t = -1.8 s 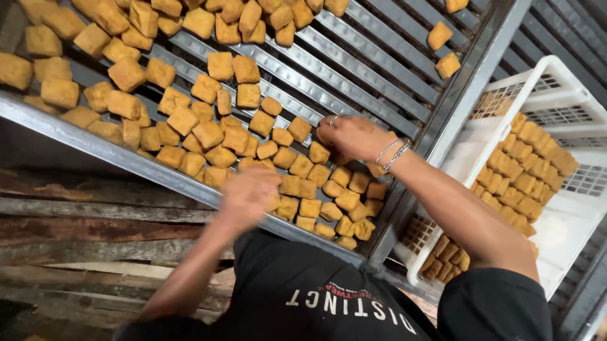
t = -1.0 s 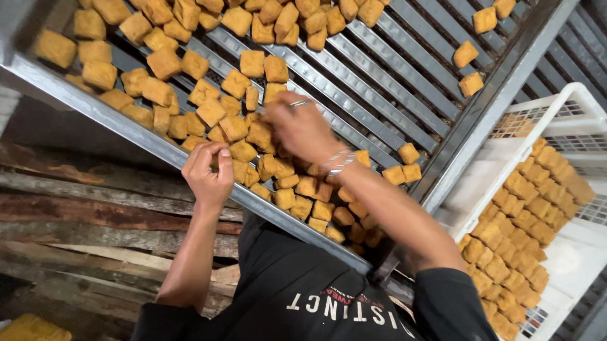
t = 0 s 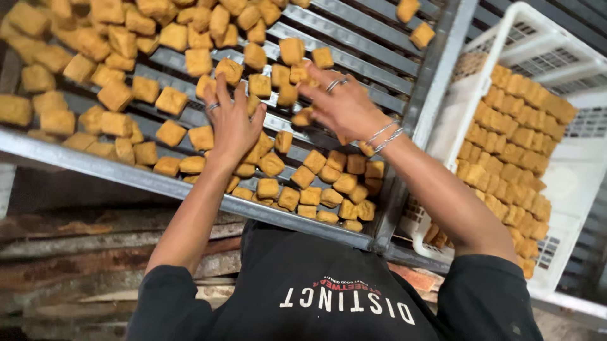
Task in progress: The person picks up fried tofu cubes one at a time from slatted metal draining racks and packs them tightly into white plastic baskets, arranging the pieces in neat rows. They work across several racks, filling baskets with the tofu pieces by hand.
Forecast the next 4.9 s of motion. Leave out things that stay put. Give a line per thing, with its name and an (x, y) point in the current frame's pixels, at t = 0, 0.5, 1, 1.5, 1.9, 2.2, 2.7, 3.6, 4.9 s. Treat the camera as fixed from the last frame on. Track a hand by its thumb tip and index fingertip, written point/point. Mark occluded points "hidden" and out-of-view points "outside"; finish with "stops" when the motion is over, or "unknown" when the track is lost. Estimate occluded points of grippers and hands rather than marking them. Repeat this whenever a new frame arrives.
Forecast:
stack of fried tofu cubes: hidden (338, 133) (363, 79) (340, 79) (328, 76) (336, 51) (296, 31) (547, 131) (508, 174)
left hand: (263, 107)/(243, 83) (237, 69)/(234, 63) (206, 55)/(209, 52) (207, 54)/(210, 53) (207, 53)/(209, 53) (210, 55)/(212, 54) (207, 55)/(207, 53) (381, 78)/(382, 78) (493, 174)/(485, 173)
right hand: (318, 117)/(307, 94) (340, 136)/(341, 124) (355, 96)/(363, 75) (332, 97)/(341, 68) (311, 92)/(335, 60) (321, 72)/(351, 29) (291, 61)/(290, 11) (520, 161)/(549, 119) (519, 177)/(508, 153)

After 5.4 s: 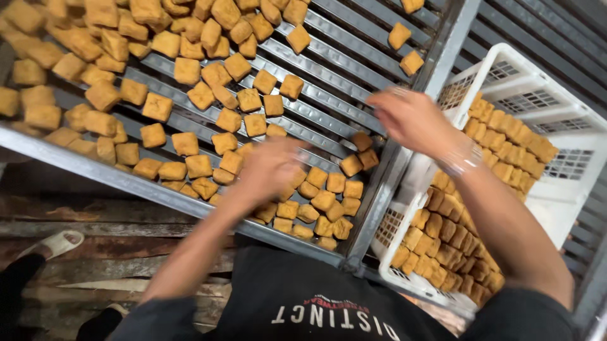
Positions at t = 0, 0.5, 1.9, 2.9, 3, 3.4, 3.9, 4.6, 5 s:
stack of fried tofu cubes: (291, 86) (287, 85) (252, 62) (490, 156) (487, 168) (473, 178) (470, 183) hidden hidden
left hand: (295, 163)/(302, 151) (144, 162)/(145, 160) (147, 155)/(148, 154) (270, 115)/(276, 112) (348, 124)/(352, 120) (493, 184)/(447, 163) (469, 200)/(456, 180) (450, 241)/(452, 214) (343, 155)/(353, 112)
right hand: (382, 118)/(375, 109) (303, 112)/(301, 88) (254, 92)/(271, 52) (448, 169)/(480, 124) (453, 179)/(471, 142) (442, 190)/(442, 190) (444, 189)/(444, 185) (405, 128)/(398, 100) unknown

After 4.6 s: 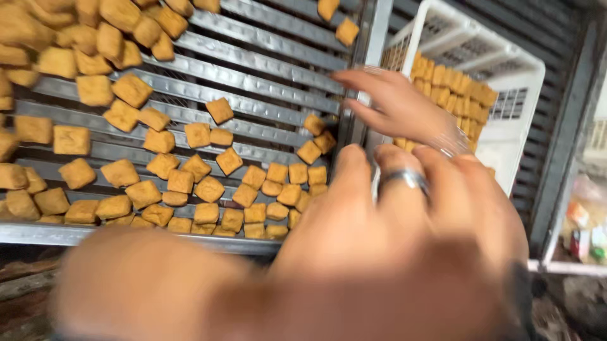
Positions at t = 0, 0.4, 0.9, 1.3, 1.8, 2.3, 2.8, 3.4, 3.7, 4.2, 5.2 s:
stack of fried tofu cubes: hidden hidden hidden hidden (323, 82) (323, 81) (271, 51) (230, 80) (206, 79) (225, 87) (433, 93)
left hand: (413, 222)/(411, 195) (280, 174)/(278, 124) outside (159, 59)/(119, 13) (172, 146)/(165, 124) (88, 181)/(91, 176) (90, 180)/(92, 174) (93, 181)/(94, 177) (91, 177)/(93, 173) (91, 176)/(92, 172) (288, 128)/(291, 124)

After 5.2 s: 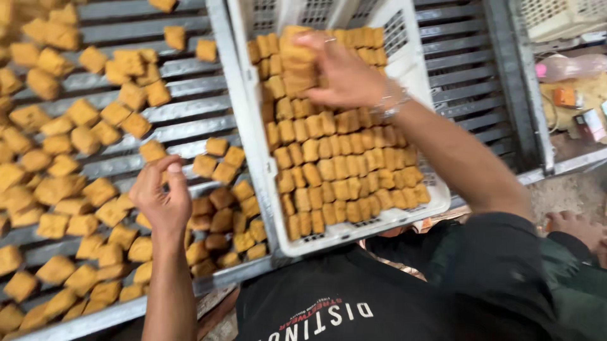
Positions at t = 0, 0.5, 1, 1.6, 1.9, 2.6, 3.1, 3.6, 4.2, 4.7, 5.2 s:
stack of fried tofu cubes: (298, 63) (360, 83) (347, 103) hidden hidden hidden hidden hidden hidden hidden hidden
stack of fried tofu cubes: hidden hidden hidden hidden hidden (158, 122) (125, 101) (98, 110) (148, 55) (128, 57) (103, 69)
left hand: (174, 163)/(177, 158) (355, 90)/(352, 82) (344, 106)/(335, 107) (292, 86)/(290, 78) (101, 183)/(99, 178) (52, 298)/(49, 294) (58, 298)/(56, 294) (55, 301)/(55, 298) (62, 299)/(61, 295) (59, 300)/(59, 297) (37, 302)/(42, 299)
right hand: (302, 95)/(293, 42) (379, 105)/(358, 93) (354, 114)/(348, 101) (312, 124)/(300, 102) (228, 145)/(211, 126) (171, 125)/(156, 116) (138, 114)/(122, 99) (117, 123)/(90, 104) (164, 73)/(134, 49) (144, 81)/(116, 44) (140, 99)/(96, 54)

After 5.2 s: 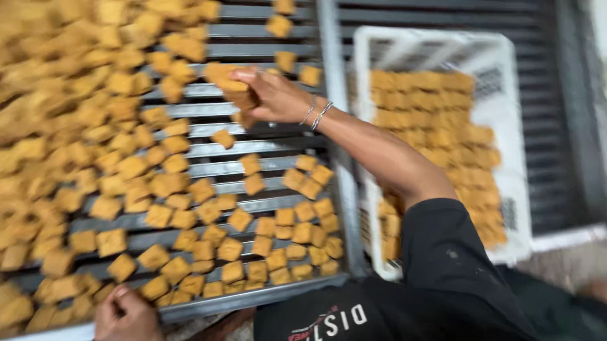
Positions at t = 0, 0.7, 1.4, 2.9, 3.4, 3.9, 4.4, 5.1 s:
stack of fried tofu cubes: (230, 85) (380, 118) (383, 124) hidden hidden hidden hidden hidden
stack of fried tofu cubes: hidden hidden hidden (271, 84) (273, 88) (250, 109) (249, 105) (183, 65)
left hand: (118, 286)/(121, 284) (377, 119)/(368, 109) (414, 122)/(370, 136) (171, 175)/(172, 172) (168, 174)/(169, 172) (167, 171)/(168, 169) (167, 169)/(168, 166) (160, 174)/(161, 171)
right hand: (249, 114)/(233, 73) (399, 130)/(377, 102) (389, 134)/(379, 130) (274, 93)/(267, 77) (275, 100)/(267, 83) (253, 110)/(250, 87) (245, 119)/(242, 91) (177, 85)/(173, 41)

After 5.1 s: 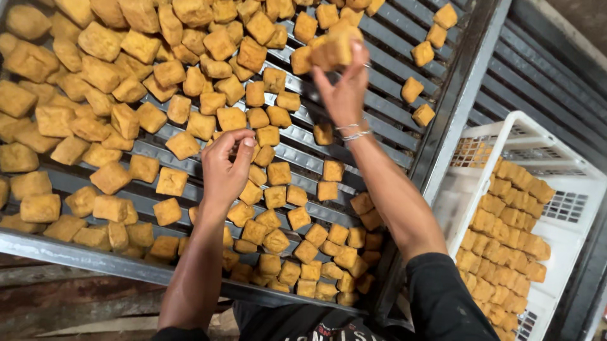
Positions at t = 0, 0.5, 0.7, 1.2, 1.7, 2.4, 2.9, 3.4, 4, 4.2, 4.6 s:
stack of fried tofu cubes: (335, 49) (314, 36) (358, 64) (560, 199) (520, 213) (491, 207) hidden hidden hidden hidden hidden
stack of fried tofu cubes: hidden hidden hidden hidden hidden hidden (351, 187) (328, 160) (293, 194) (297, 171) (285, 172)
left hand: (251, 139)/(250, 135) (257, 141)/(255, 136) (247, 139)/(249, 136) (383, 169)/(383, 164) (534, 210)/(515, 202) (480, 207)/(475, 200) (444, 232)/(446, 215) (184, 234)/(185, 230) (194, 237)/(194, 234) stops
right hand: (310, 61)/(350, 25) (292, 54)/outside (339, 89)/(385, 38) (535, 215)/(580, 188) (520, 232)/(513, 215) (500, 217)/(496, 195) (492, 220)/(492, 195) (332, 159)/(319, 146) (298, 196)/(301, 176) (297, 181)/(303, 163) (284, 184)/(287, 161)

